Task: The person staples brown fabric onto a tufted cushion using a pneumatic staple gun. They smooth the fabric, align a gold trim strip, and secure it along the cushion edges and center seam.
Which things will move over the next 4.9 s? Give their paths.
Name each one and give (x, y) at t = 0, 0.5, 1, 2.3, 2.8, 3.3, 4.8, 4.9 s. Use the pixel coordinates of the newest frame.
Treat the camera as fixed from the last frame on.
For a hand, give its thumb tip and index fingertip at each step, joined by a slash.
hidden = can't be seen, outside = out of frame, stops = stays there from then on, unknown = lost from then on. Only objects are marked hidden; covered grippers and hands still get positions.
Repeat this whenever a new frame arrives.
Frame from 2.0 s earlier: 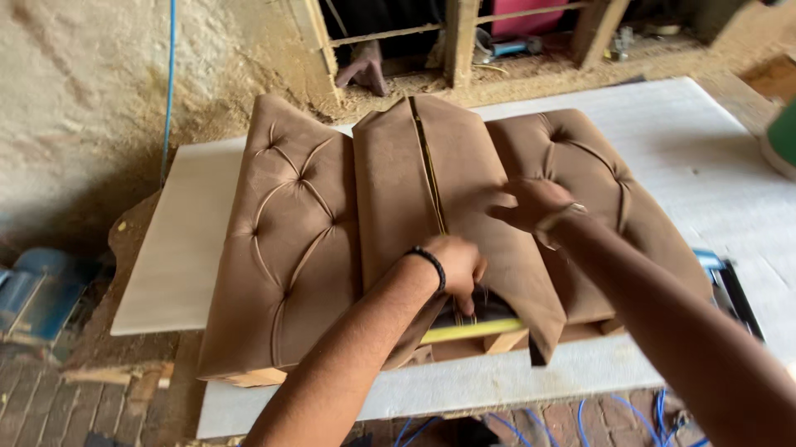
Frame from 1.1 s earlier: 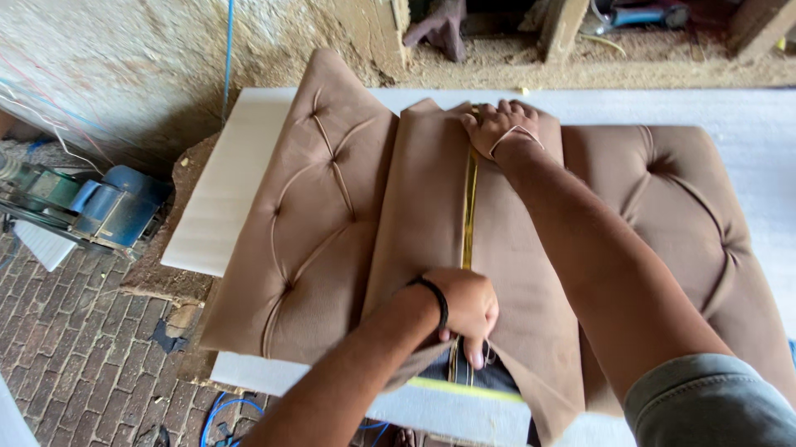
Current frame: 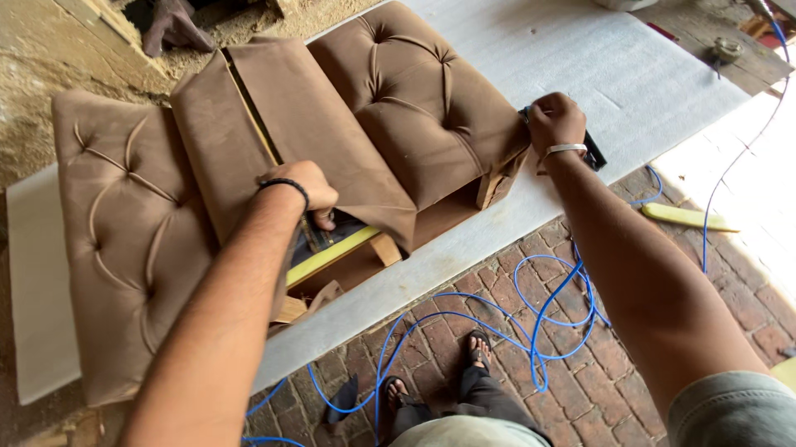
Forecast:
blue pneumatic staple gun: (575, 139) (551, 148) (483, 279) (372, 284) (361, 285) (303, 308) (455, 213) (449, 209)
brown fabric panel with gold trim: (274, 149) (269, 150) (277, 149) (281, 144) (277, 161) (285, 160) (277, 159) (281, 167)
left hand: (325, 227)/(312, 203) (312, 231)/(304, 214) (336, 219)/(325, 197) (358, 224)/(341, 196) (340, 247)/(320, 205) (312, 254)/(316, 214) (316, 246)/(309, 235) (314, 259)/(314, 259)
right hand: (530, 105)/(535, 102) (527, 169)/(560, 137) (483, 293)/(489, 292) (383, 291)/(392, 299) (376, 286)/(388, 298) (332, 306)/(347, 322) (442, 230)/(427, 201) (432, 221)/(418, 194)

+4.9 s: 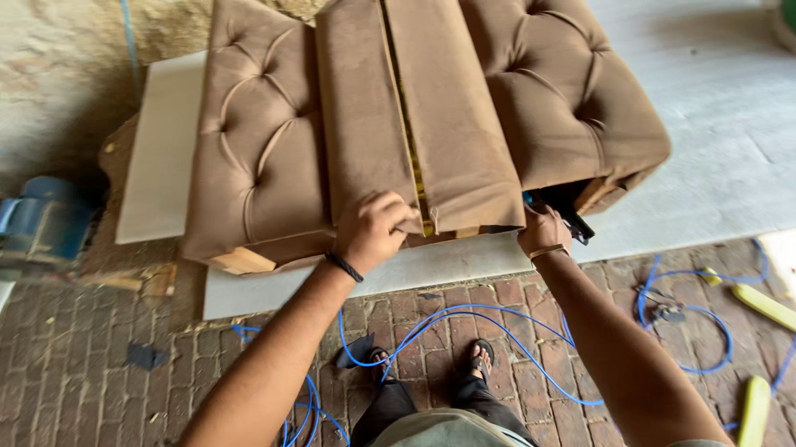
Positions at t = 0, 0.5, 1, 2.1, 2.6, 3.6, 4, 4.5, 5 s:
blue pneumatic staple gun: (553, 214) (548, 232) (548, 232) (478, 302) (424, 272) (554, 225) (552, 228) (552, 228) (538, 218)
left hand: (407, 216)/(409, 216) (407, 230)/(410, 232) (434, 232)/(446, 161) (411, 199)/(430, 157) (408, 195)/(426, 159) (497, 189)/(509, 147) (498, 196)/(512, 147) (484, 213)/(501, 150) (478, 209)/(498, 149)
right hand: (522, 221)/(518, 190) (440, 221)/(421, 235) (438, 203)/(427, 213) (470, 293)/(472, 297) (431, 253)/(435, 270) (503, 215)/(514, 188) (498, 218)/(487, 224) (490, 195)/(487, 195) (512, 237)/(536, 220)

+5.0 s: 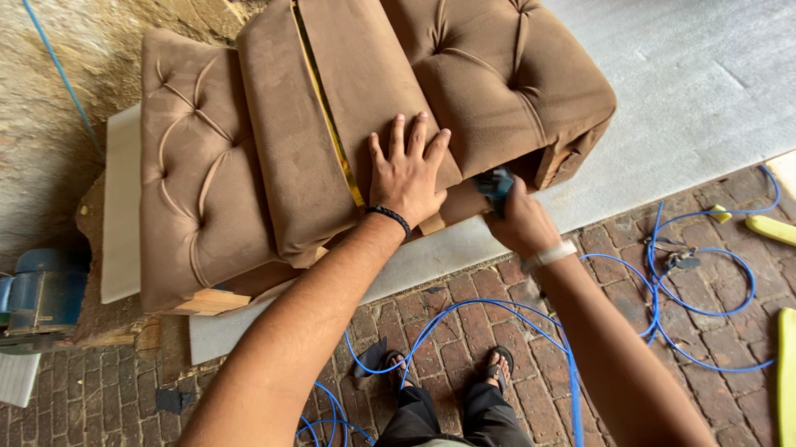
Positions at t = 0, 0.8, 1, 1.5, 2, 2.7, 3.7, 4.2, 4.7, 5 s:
blue pneumatic staple gun: (500, 192) (468, 240) (472, 242) (486, 235) (476, 252) (471, 247) (366, 116) stops
left hand: (441, 195)/(445, 129) (434, 194)/(442, 137) (435, 200)/(444, 138) (418, 199)/(440, 139) (397, 164)/(384, 118) (369, 173)/(368, 132) (337, 237)/(346, 251) (340, 236)/(346, 252) (323, 266)/(328, 258) (293, 214)/(288, 182)
right hand: (484, 216)/(506, 193) (475, 227)/(483, 245) (477, 228)/(485, 244) (479, 230)/(474, 232) (458, 262)/(461, 254) (451, 256)/(463, 252) (348, 234)/(343, 241) (339, 236)/(345, 249) (328, 255)/(330, 258) (332, 298)/(317, 308)

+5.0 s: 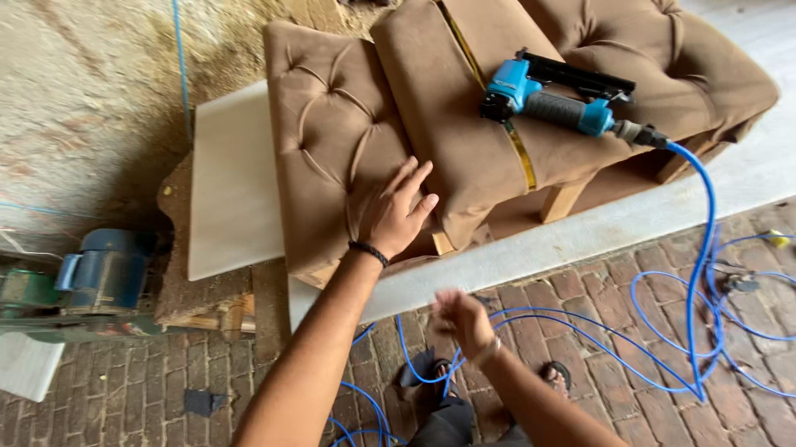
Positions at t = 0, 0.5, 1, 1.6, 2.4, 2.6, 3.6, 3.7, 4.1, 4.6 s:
blue pneumatic staple gun: (553, 97) (553, 97) (553, 97) (496, 249) (478, 263) (506, 269) (506, 264) (504, 271) (473, 273) (505, 262)
brown fabric panel with gold trim: (485, 99) (484, 101) (481, 86) (494, 99) (498, 112) (500, 110) (503, 127) stops
left hand: (434, 194)/(428, 164) (457, 236)/(434, 158) (452, 228)/(434, 149) (449, 234)/(438, 156) (436, 215)/(440, 157) (438, 201)/(444, 158) (427, 206)/(438, 165) stops
right hand: (454, 283)/(433, 293) (453, 220)/(444, 237) (510, 162)/(517, 147) (499, 265)/(500, 212) (481, 287)/(483, 250) (501, 263)/(488, 255) (504, 249)/(484, 250) (506, 251)/(480, 247) (486, 249)/(471, 240) (503, 246)/(476, 248)

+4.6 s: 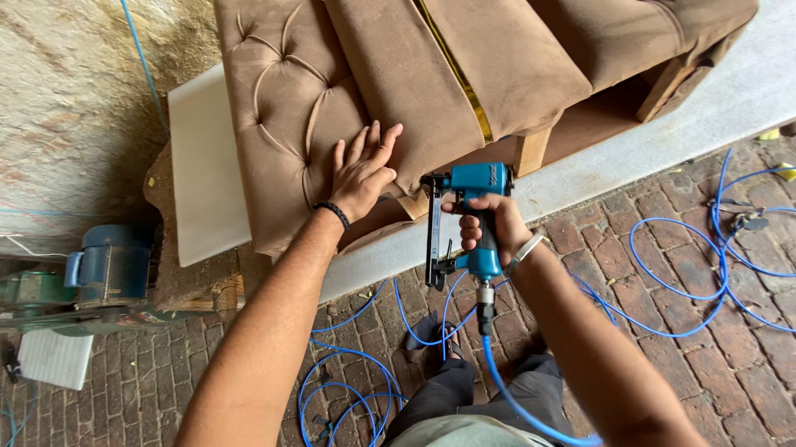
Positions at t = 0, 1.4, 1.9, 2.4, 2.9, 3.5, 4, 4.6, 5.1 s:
blue pneumatic staple gun: (470, 216) (524, 246) (698, 239) (607, 209) (564, 214) (587, 207) (519, 197) (565, 192) (549, 185)
brown fabric panel with gold trim: (458, 68) (448, 34) (448, 34) (448, 34) (448, 34) (445, 59) (434, 70) (435, 61) (443, 38)
left hand: (389, 170)/(397, 124) (434, 143)/(408, 105) (553, 80)/(540, 36) (509, 97)/(507, 49) (515, 142)/(501, 95) (521, 136)/(519, 149) (495, 153)/(490, 166) (478, 185)/(484, 178) (504, 93)/(490, 59)
right hand: (473, 200)/(447, 205) (511, 268)/(522, 266) (669, 254)/(682, 274) (588, 236)/(601, 236) (548, 224)/(555, 224) (605, 198)/(561, 185) (544, 187)/(543, 203) (565, 195)/(546, 188) (553, 215)/(543, 163)

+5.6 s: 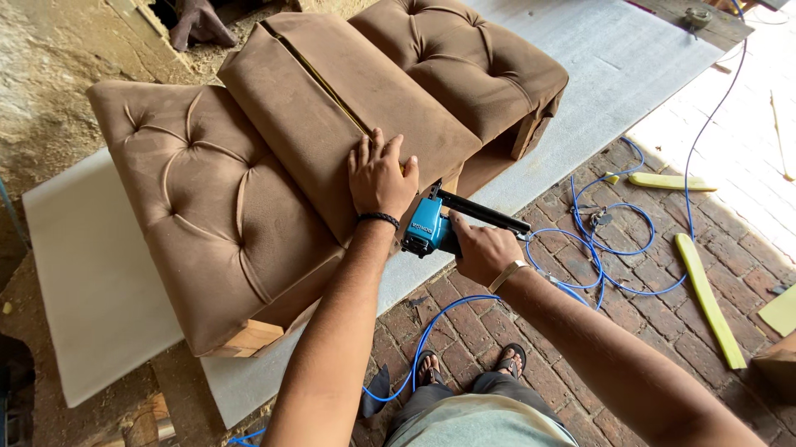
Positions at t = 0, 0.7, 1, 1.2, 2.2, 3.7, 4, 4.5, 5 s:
blue pneumatic staple gun: (454, 227) (544, 199) (577, 109) (575, 82) hidden (561, 99) stops
brown tufted cushion on wooden frame: (323, 147) (323, 147) (323, 147) (323, 147) (323, 129) (377, 234) (344, 211) (339, 185) (339, 185)
brown fabric panel with gold trim: (342, 112) (334, 103) (334, 103) (334, 103) (307, 86) (417, 227) (350, 192) (327, 176) (344, 176)
left hand: (411, 158)/(396, 133) (457, 133)/(431, 99) (460, 105)/(422, 79) (443, 109)/(407, 88) (434, 121)/(405, 103) (471, 410)/(462, 379) (305, 395)/(277, 387) (383, 268)/(356, 262) (410, 250)/(384, 251)
right hand: (463, 254)/(458, 213) (548, 225)/(552, 186) (574, 136)/(578, 101) (561, 108)/(563, 74) (324, 32)/(328, 17) (497, 355)/(502, 320) (425, 358)/(405, 342) (382, 249)/(381, 253) (429, 248)/(421, 250)

